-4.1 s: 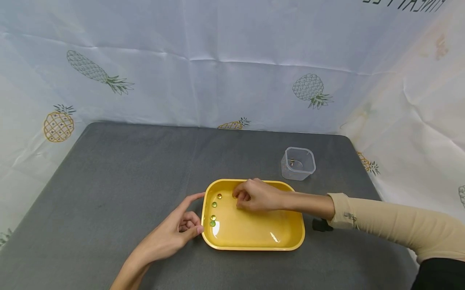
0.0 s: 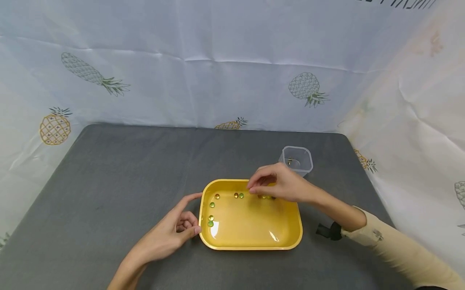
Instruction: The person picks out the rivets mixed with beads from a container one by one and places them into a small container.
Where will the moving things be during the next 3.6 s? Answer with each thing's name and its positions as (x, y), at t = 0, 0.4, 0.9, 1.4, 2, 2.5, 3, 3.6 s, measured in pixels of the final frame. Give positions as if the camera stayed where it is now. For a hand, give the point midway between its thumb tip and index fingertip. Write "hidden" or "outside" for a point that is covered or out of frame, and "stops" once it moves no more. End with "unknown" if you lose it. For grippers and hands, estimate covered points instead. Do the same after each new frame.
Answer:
small metal rivet: (248, 189) (251, 183) (261, 177) (281, 166) (290, 160) (295, 157) stops
right hand: (250, 194) (253, 189) (264, 181) (285, 169) (294, 163) (300, 160) stops

